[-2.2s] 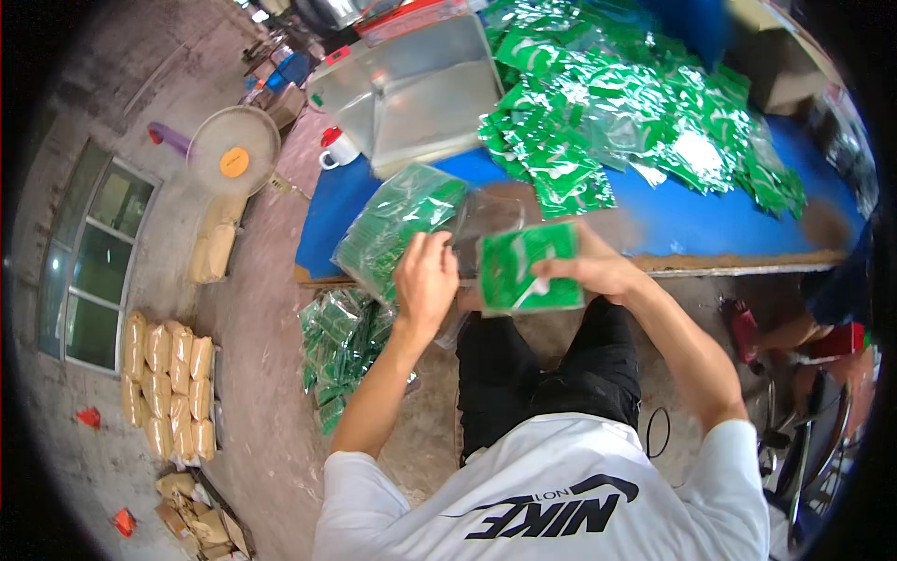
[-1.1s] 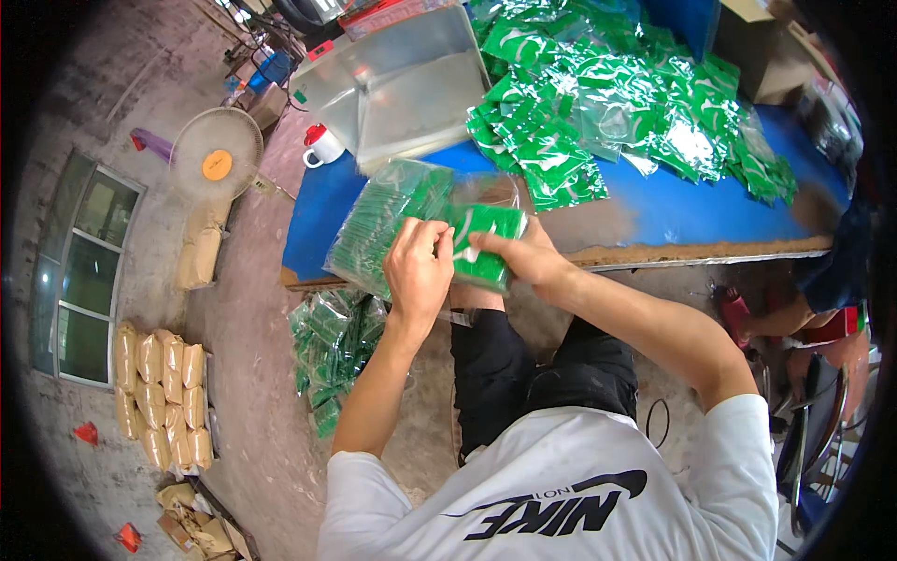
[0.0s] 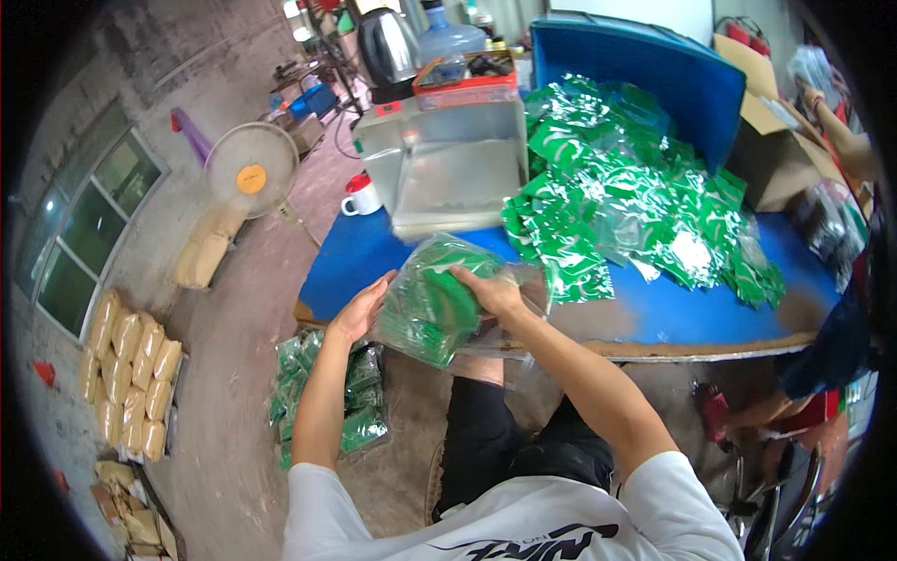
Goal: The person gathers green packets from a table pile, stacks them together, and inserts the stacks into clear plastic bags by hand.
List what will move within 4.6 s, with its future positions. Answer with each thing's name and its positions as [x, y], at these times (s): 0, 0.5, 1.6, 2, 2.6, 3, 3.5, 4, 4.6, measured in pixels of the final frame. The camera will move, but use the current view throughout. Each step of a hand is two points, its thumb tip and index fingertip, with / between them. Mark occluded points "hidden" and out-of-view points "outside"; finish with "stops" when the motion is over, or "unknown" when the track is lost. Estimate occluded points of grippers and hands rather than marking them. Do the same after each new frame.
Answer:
clear plastic bag of green packets: [432, 299] [456, 294] [451, 309] [456, 301] [474, 288] [467, 279] stops
left hand: [384, 281]/[394, 273] [404, 282]/[414, 266] [428, 329]/[416, 275] [425, 330]/[414, 272] [469, 298]/[468, 254] [400, 287]/[366, 257] [439, 390]/[427, 386] [436, 398]/[427, 397] [402, 386]/[390, 371]
right hand: [454, 273]/[483, 270] [481, 299]/[502, 260] [488, 292]/[502, 260] [487, 315]/[499, 272] [479, 359]/[472, 317] [457, 360]/[450, 319] [454, 362]/[445, 327] [431, 374]/[419, 343] [445, 400]/[451, 391]

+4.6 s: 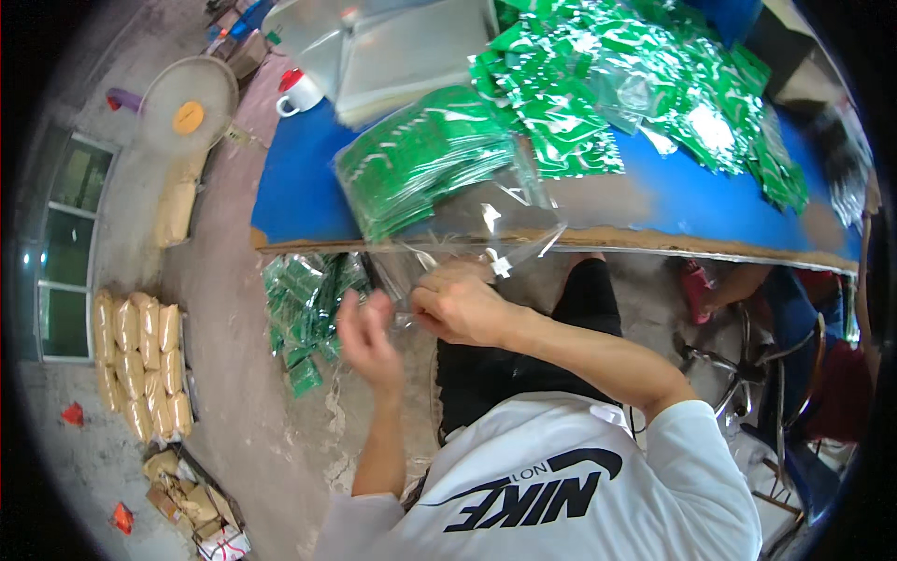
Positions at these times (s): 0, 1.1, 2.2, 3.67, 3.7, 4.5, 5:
clear plastic bag of green packets: [428, 168] [463, 157] [450, 176] [461, 177] [459, 176] [390, 123] [382, 145]
left hand: [372, 309]/[356, 291] [395, 170]/[398, 141] [466, 243]/[468, 228] [360, 268]/[370, 252] [365, 269]/[378, 253] [234, 114]/[246, 105] [243, 151]/[255, 151]
right hand: [425, 317]/[430, 305] [588, 225]/[602, 192] [550, 278]/[559, 242] [562, 262]/[552, 246] [562, 263]/[554, 248] outside [493, 34]/[493, 44]

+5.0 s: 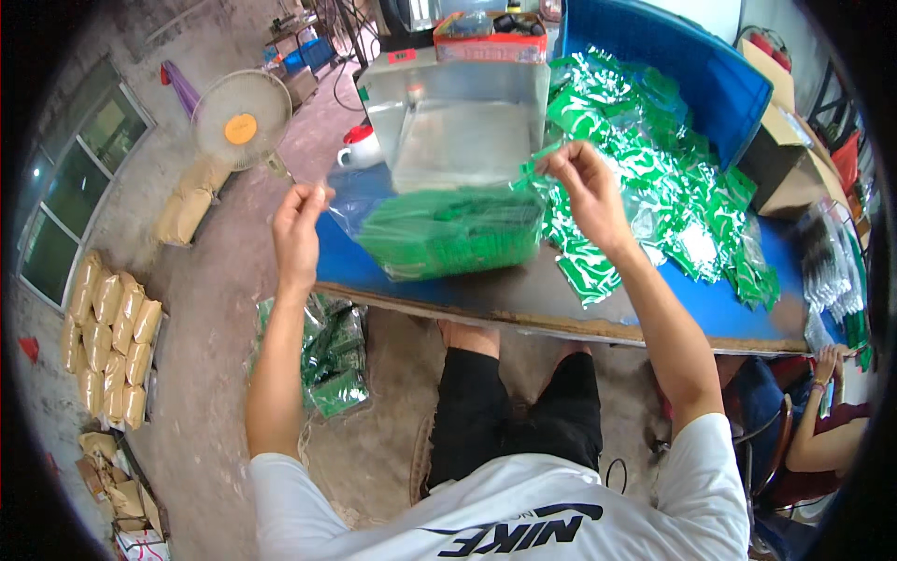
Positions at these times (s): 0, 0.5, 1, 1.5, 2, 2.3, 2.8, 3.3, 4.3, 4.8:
clear plastic bag of green packets: [448, 229] [445, 246] [453, 297] [445, 306] [454, 316] [435, 326] [361, 397] [332, 387] [258, 356] [258, 356]
fanned bunch of green packets: hidden hidden hidden hidden hidden hidden hidden hidden [502, 319] [485, 325]
left hand: [323, 192]/[332, 196] [320, 226]/[340, 235] [366, 308]/[369, 332] [365, 328]/[366, 338] [399, 333]/[380, 324] [402, 328]/[415, 325] [345, 413]/[357, 392] [330, 345]/[348, 345] [501, 344]/[504, 336] [490, 352]/[484, 335]
right hand: [551, 162]/[548, 168] [527, 175]/[528, 202] [529, 284]/[541, 309] [443, 280]/[466, 247] [483, 283]/[540, 238] [485, 271]/[497, 260] [551, 390]/[547, 371] [578, 292]/[597, 239] [518, 368]/[522, 313] [554, 279]/[562, 253]

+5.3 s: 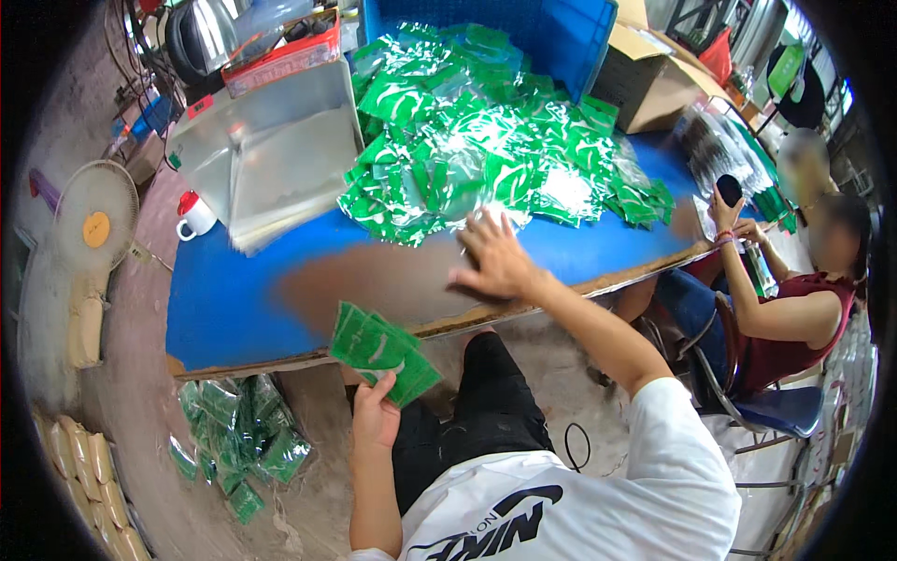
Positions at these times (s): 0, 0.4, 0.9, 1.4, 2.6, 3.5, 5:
fanned bunch of green packets: [381, 352] [387, 359] [411, 334] [374, 345] [414, 343] [405, 332] [398, 355]
left hand: [388, 371]/[380, 350] [400, 378]/[393, 349] [409, 358]/[409, 337] [372, 367]/[369, 348] [393, 356]/[405, 340] [413, 370]/[400, 340] [402, 371]/[399, 348]
right hand: [452, 277]/[463, 225] [466, 287]/[465, 269] [461, 274]/[454, 284] [445, 334]/[431, 296] [495, 305]/[483, 290] [455, 217]/[449, 219] [420, 327]/[418, 305]

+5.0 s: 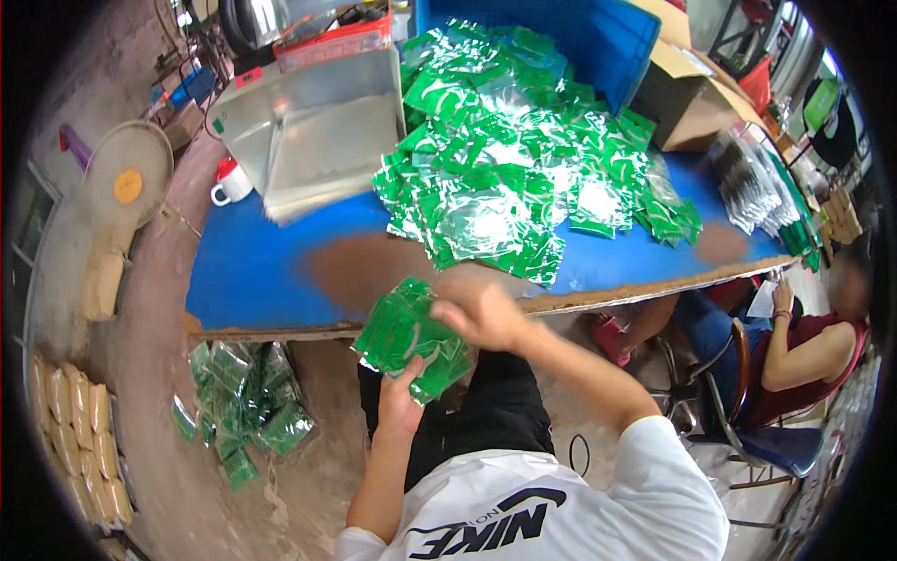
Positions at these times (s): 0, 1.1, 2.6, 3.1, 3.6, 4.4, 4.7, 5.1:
fanned bunch of green packets: [412, 339] [380, 351] [369, 353] [381, 346] [375, 349] [365, 362] [381, 334] [395, 347]
left hand: [415, 355]/[414, 334] [380, 375]/[391, 349] [365, 379]/[364, 354] [375, 376]/[378, 351] [367, 380]/[372, 354] [356, 389]/[370, 357] [368, 369]/[380, 344] [385, 380]/[396, 349]
right hand: [437, 313]/[437, 293] [427, 324]/[419, 321] [404, 311]/[418, 290] [436, 282]/[450, 261] [445, 319]/[433, 279] [421, 324]/[428, 311] [437, 306]/[454, 255] [447, 324]/[437, 326]

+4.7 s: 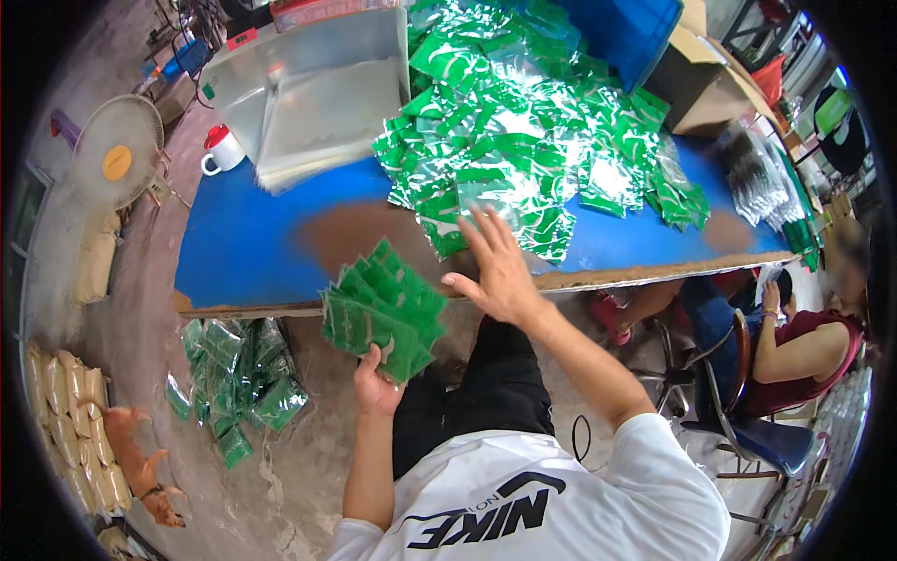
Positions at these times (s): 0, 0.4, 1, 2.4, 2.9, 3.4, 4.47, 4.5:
fanned bunch of green packets: [383, 309] [398, 324] [380, 320] [375, 331] [352, 338] [389, 318] [375, 316] [375, 319]
left hand: [369, 346]/[381, 319] [388, 359]/[399, 325] [374, 354]/[383, 325] [366, 370]/[375, 334] [344, 374]/[352, 332] [366, 356]/[379, 327] [360, 362]/[371, 323] [357, 363]/[368, 324]
right hand: [445, 282]/[465, 228] [455, 301]/[444, 303] [463, 231]/[488, 197] [442, 293]/[441, 287] [437, 312]/[426, 286] [471, 254]/[487, 237] [450, 236]/[455, 203] [448, 247]/[450, 210]

